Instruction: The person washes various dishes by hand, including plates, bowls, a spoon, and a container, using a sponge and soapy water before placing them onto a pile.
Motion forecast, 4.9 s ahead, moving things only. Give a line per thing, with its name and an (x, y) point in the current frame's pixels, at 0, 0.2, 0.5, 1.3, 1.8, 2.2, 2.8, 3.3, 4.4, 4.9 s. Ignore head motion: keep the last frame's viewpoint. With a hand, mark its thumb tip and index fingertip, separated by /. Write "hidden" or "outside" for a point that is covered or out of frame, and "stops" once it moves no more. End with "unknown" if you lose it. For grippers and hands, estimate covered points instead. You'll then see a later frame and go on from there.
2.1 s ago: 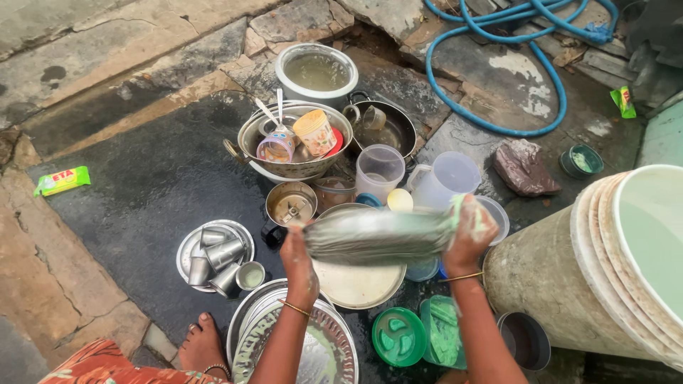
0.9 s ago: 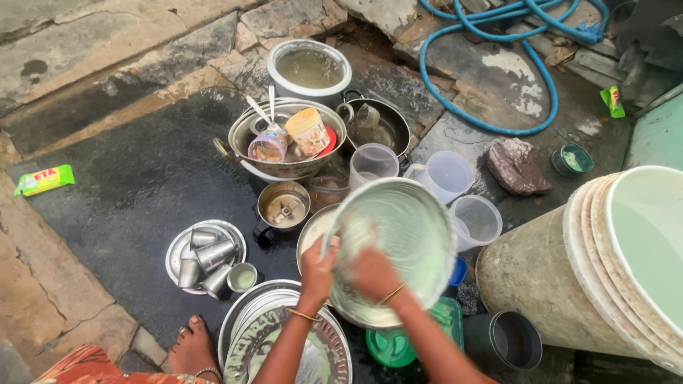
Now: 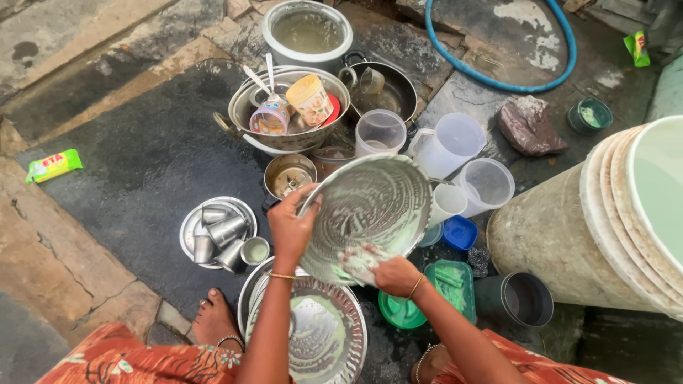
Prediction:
round steel plate with sloping rim: (364, 219) (372, 198) (360, 205) (330, 237) (315, 306) (309, 312) (293, 302) stops
flat steel plate with upright rim: (371, 194) (371, 194) (371, 194) (371, 194) (371, 194) (371, 194) (397, 194) (413, 218) (348, 184) (371, 173)
soapy green sponge: (359, 265) (342, 231) (355, 256) (400, 211) (359, 263) (407, 250) (406, 253) (437, 220) (448, 284) (449, 293)
left hand: (317, 197)/(313, 186) (325, 201)/(318, 191) (309, 194)/(301, 182) (288, 208)/(283, 203) (303, 260)/(294, 250) (305, 263)/(305, 245) (324, 249)/(323, 241) (321, 244)/(321, 237) (307, 191)/(294, 176) (322, 200)/(319, 184)
right hand: (368, 272)/(339, 261) (340, 257)/(332, 231) (363, 269)/(336, 256) (396, 214)/(402, 201) (348, 269)/(351, 255) (394, 245)/(405, 241) (392, 252)/(408, 241) (428, 225)/(441, 213) (443, 281)/(461, 266) (446, 300)/(444, 300)

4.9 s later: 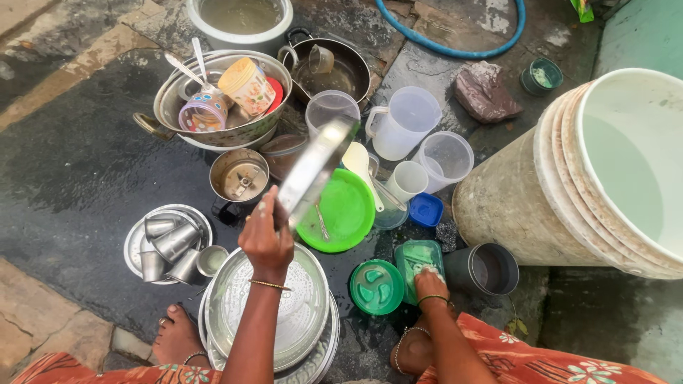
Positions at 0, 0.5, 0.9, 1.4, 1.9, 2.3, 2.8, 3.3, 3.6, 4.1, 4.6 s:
flat steel plate with upright rim: (315, 173) (313, 190) (258, 222) (204, 294) outside (167, 354) (215, 286) (229, 260) (257, 319) (229, 212) (248, 258)
soapy green sponge: (425, 272) (419, 273) (390, 199) (285, 233) (305, 246) (342, 232) (318, 233) (316, 228) (345, 176) (285, 248) (371, 185)
left hand: (273, 203)/(266, 186) (240, 208)/(242, 201) (223, 216)/(227, 217) (231, 216)/(226, 209) (261, 229)/(263, 222) (245, 231)/(250, 225) (244, 227)/(248, 222) (240, 223)/(244, 217) (275, 221)/(274, 214) (215, 225)/(226, 219) (260, 211)/(246, 199)
right hand: (422, 279)/(420, 279) (415, 272)/(413, 274) (399, 199)/(388, 194) (299, 244)/(295, 229) (281, 211)/(275, 189) (308, 255)/(306, 218) (305, 264)/(291, 235) (306, 251)/(309, 209) (328, 215)/(346, 186) (292, 270)/(272, 243) (381, 200)/(362, 185)

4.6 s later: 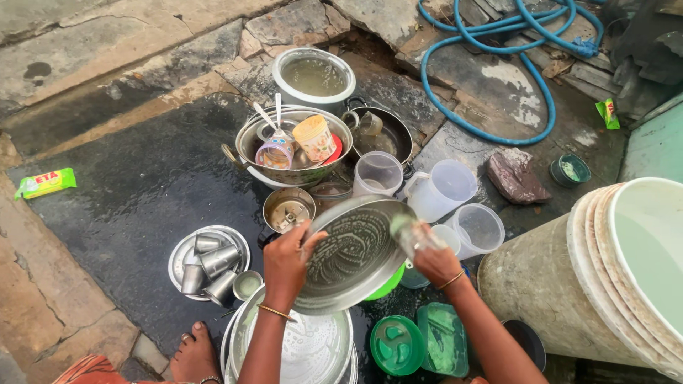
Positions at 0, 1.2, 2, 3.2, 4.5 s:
flat steel plate with upright rim: (348, 254) (334, 219) (357, 228) (345, 230) (364, 242)
soapy green sponge: (407, 231) (373, 268) (330, 283) (342, 269) (400, 224)
left hand: (322, 233)/(309, 221) (275, 246)/(281, 248) (288, 244)/(294, 245) (289, 235)/(290, 238) (303, 236)/(305, 239)
right hand: (414, 247)/(398, 231) (370, 288)/(364, 283) (339, 305)/(325, 290) (329, 305)/(346, 268) (356, 261)/(380, 221)

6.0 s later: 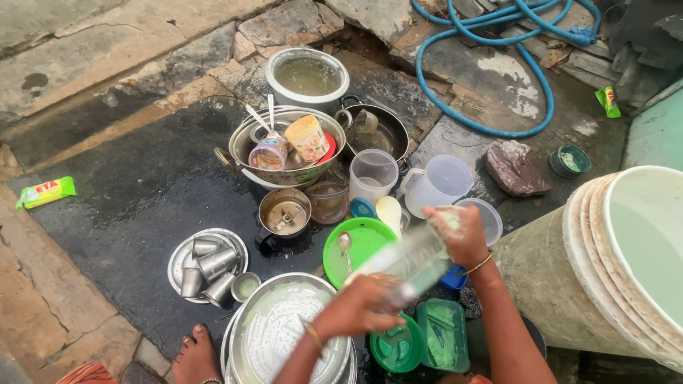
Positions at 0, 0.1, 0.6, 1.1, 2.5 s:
flat steel plate with upright rim: (403, 265) (394, 261) (351, 231) (334, 218) (407, 232)
soapy green sponge: (444, 221) (452, 220) (344, 244) (359, 246) (433, 204)
left hand: (399, 320)/(393, 301) (406, 320)/(401, 310) (312, 234)/(332, 242) (287, 226)/(309, 230) (394, 298)/(386, 291)
right hand: (430, 217)/(425, 213) (456, 200)/(447, 198) (340, 269)/(345, 237) (349, 263)/(366, 230) (428, 230)/(426, 198)

